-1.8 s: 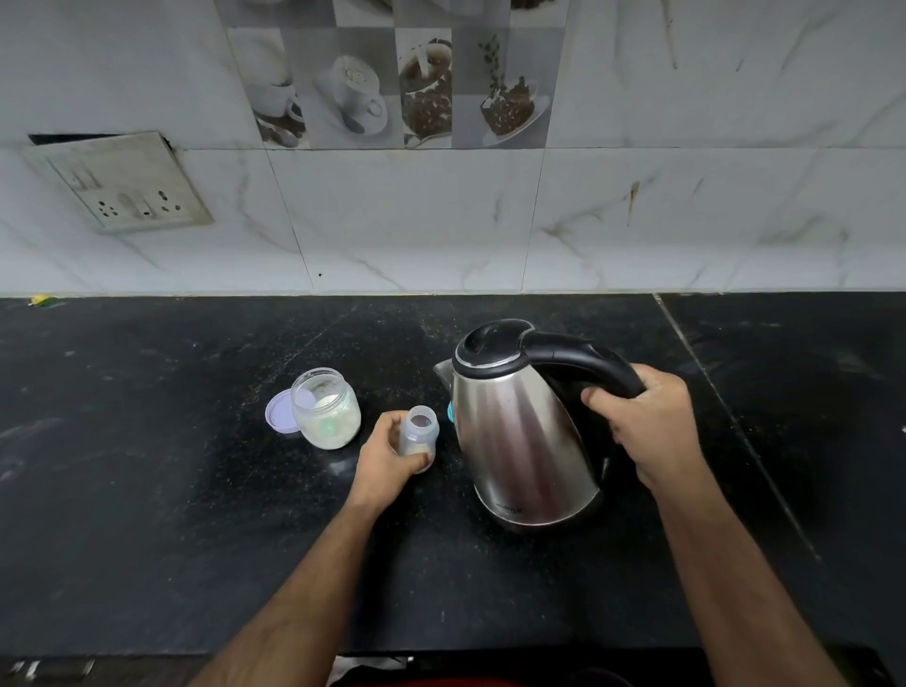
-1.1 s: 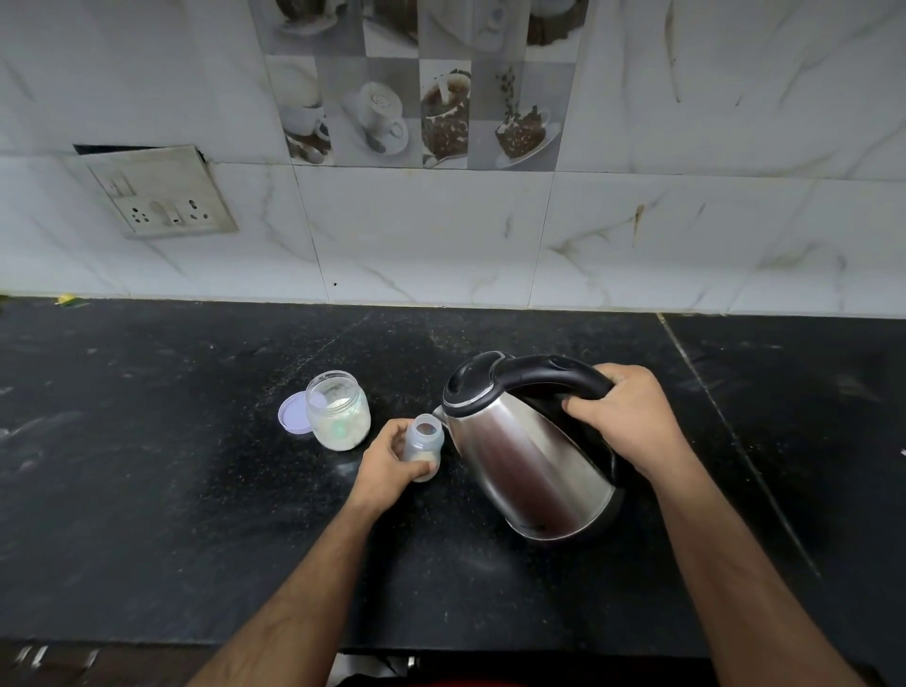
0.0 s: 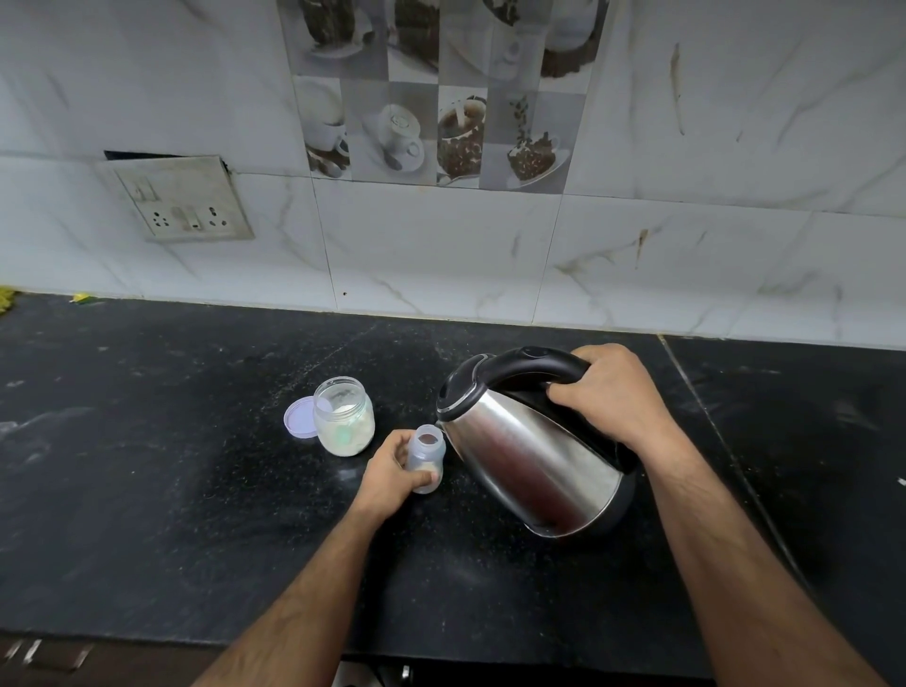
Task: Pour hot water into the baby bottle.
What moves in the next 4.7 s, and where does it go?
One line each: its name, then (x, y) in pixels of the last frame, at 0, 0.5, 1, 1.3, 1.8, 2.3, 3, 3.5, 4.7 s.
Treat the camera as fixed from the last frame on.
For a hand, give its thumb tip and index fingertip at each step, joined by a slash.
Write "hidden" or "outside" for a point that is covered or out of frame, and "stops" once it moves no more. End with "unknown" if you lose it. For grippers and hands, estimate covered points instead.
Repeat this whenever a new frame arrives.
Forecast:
right hand: (550, 391)/(555, 386) (545, 385)/(550, 380) (544, 383)/(547, 376) (545, 383)/(551, 377) (546, 382)/(553, 377) (547, 382)/(553, 378) (547, 378)/(554, 374) (548, 375)/(554, 369) (542, 370)/(551, 366)

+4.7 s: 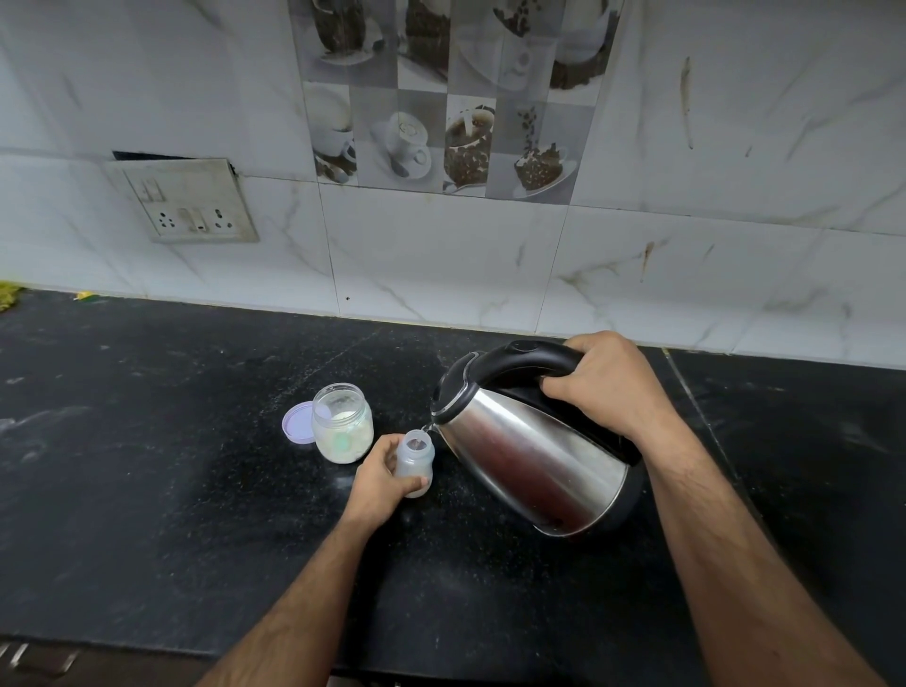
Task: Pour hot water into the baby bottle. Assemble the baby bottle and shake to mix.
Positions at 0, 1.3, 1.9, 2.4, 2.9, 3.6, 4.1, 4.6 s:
steel electric kettle with black handle: (537, 443) (516, 397) (486, 312) (474, 338) (482, 347) stops
translucent baby bottle: (415, 463) (416, 454) (423, 443) (423, 431) (426, 429) (429, 439) (423, 470) (438, 485)
left hand: (425, 487)/(413, 446) (427, 477)/(412, 439) (432, 462)/(418, 428) (432, 450)/(418, 417) (435, 448)/(421, 414) (439, 459)/(425, 424) (433, 493)/(420, 453) (448, 509)/(437, 468)
right hand: (545, 384)/(554, 380) (553, 345)/(559, 341) (537, 303)/(548, 297) (517, 334)/(519, 321) (535, 343)/(533, 338) (503, 405)/(506, 402) (470, 440)/(472, 424) (470, 445)/(476, 427)

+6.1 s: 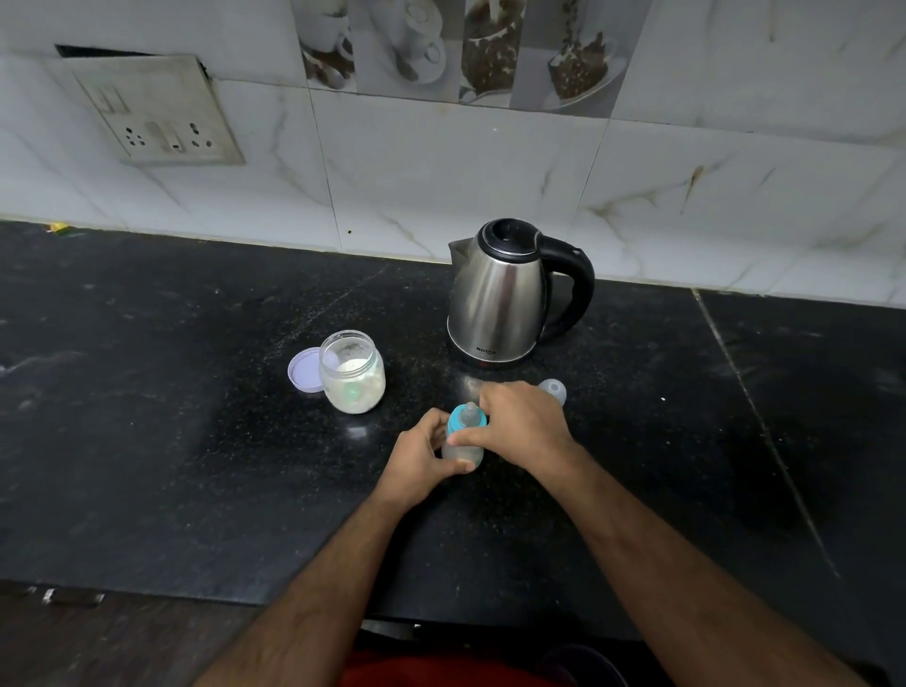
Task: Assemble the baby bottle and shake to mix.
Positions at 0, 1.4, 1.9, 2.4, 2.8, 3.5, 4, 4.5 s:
right hand: (448, 435)/(487, 415) (456, 439)/(468, 411) (458, 445)/(462, 413) (462, 446)/(452, 415) (449, 453)/(465, 416) (442, 427)/(467, 412) stops

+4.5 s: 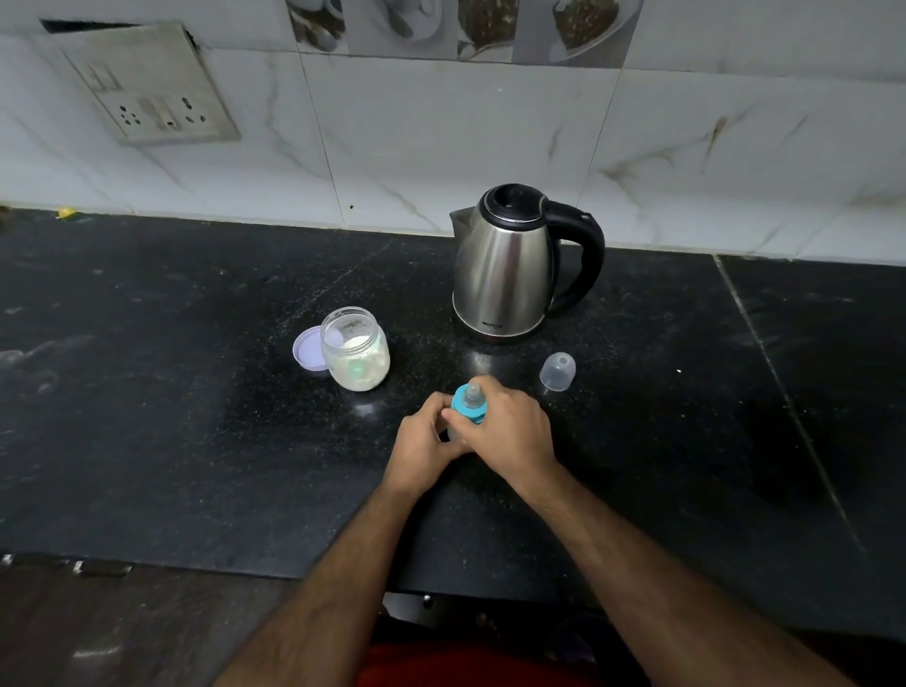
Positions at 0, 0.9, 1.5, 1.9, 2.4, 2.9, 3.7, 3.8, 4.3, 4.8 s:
translucent baby bottle: (460, 436) (476, 428) (477, 428) (475, 429) (475, 428) (474, 430) (474, 430) (474, 437) (483, 505) (539, 441)
bottle nipple with turquoise ring: (470, 402) (477, 399) (478, 398) (474, 401) (478, 402) (478, 403) (480, 403) (480, 411) (506, 466) (585, 386)
clear plastic bottle cap: (558, 371) (558, 371) (550, 360) (493, 373) (481, 390) (480, 388) (481, 388) (483, 395) (517, 446) (602, 367)
left hand: (480, 442)/(466, 415) (492, 450)/(467, 392) (483, 443)/(465, 396) (480, 441)/(468, 398) (479, 438)/(467, 397) (478, 441)/(468, 405) (436, 486)/(415, 435) (430, 495)/(411, 443) (424, 516)/(409, 454) (433, 500)/(411, 439)
right hand: (445, 409)/(470, 385) (557, 384)/(571, 346) (542, 369)/(557, 348) (488, 390)/(501, 353) (478, 414)/(479, 373) (477, 415)/(482, 373) (461, 436)/(483, 391) (461, 442)/(482, 400) (470, 498)/(523, 431) (555, 409)/(643, 347)

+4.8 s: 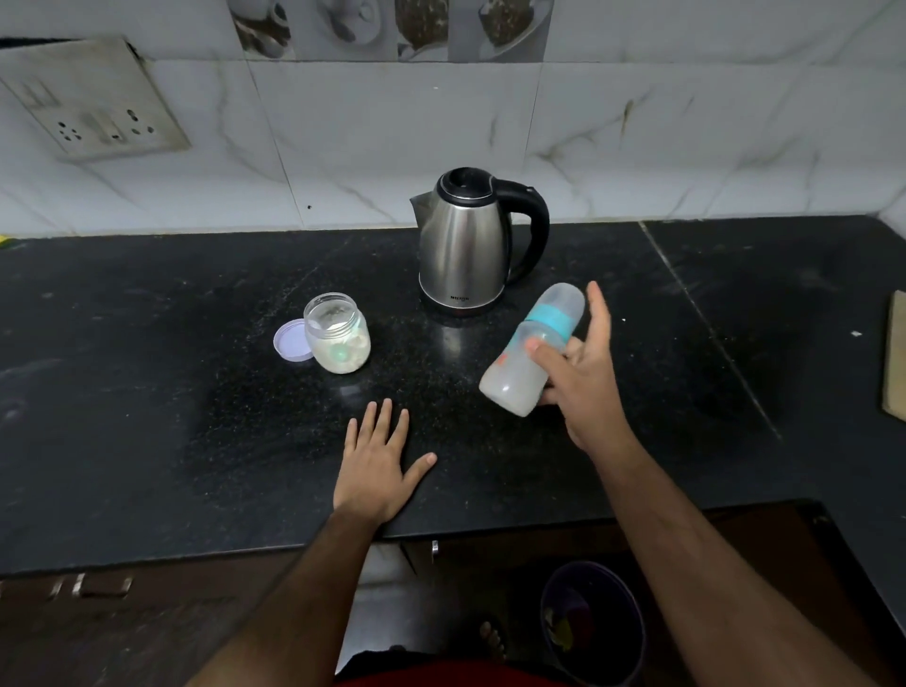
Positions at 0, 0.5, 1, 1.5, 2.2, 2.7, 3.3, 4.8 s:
translucent baby bottle: (520, 373) (546, 366) (524, 428) (529, 397) (514, 425) (520, 406) (518, 412) (541, 378)
bottle nipple with turquoise ring: (551, 320) (583, 317) (538, 365) (553, 337) (524, 360) (540, 344) (537, 350) (574, 324)
clear plastic bottle cap: (562, 302) (597, 303) (542, 345) (562, 320) (528, 340) (547, 324) (544, 331) (585, 308)
right hand: (530, 342)/(592, 282) (565, 336)/(609, 292) (524, 390)/(554, 324) (539, 357)/(573, 305) (512, 387)/(538, 319) (522, 368)/(557, 307) (522, 376)/(553, 314) (554, 340)/(598, 295)

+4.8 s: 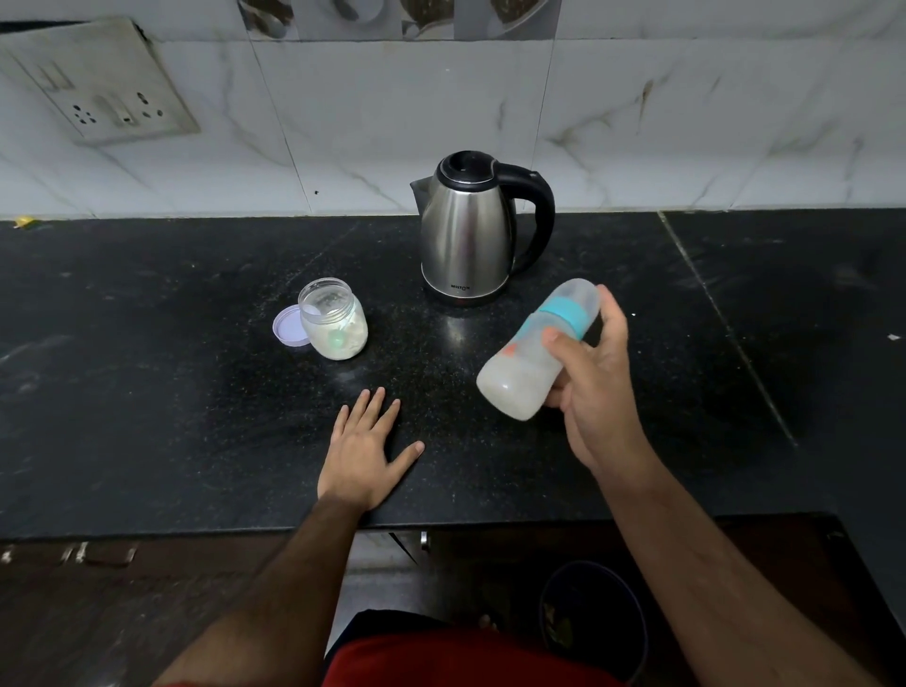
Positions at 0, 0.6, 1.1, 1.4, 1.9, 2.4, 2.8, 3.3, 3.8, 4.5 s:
translucent baby bottle: (527, 371) (504, 412) (512, 387) (497, 415) (496, 392) (495, 392) (499, 388) (486, 411) (487, 432) (501, 408)
bottle nipple with turquoise ring: (563, 314) (520, 345) (540, 324) (512, 349) (519, 329) (522, 329) (528, 325) (509, 347) (496, 365) (520, 345)
clear plastic bottle cap: (576, 297) (527, 322) (550, 304) (517, 325) (528, 306) (532, 309) (538, 305) (519, 325) (501, 340) (529, 323)
right hand: (539, 331)/(592, 285) (509, 372)/(541, 302) (519, 349)/(564, 288) (495, 381)/(529, 303) (498, 355)/(543, 287) (501, 358)/(545, 295) (506, 353)/(552, 292) (491, 375)/(535, 305) (481, 398)/(508, 317) (507, 371)/(542, 305)

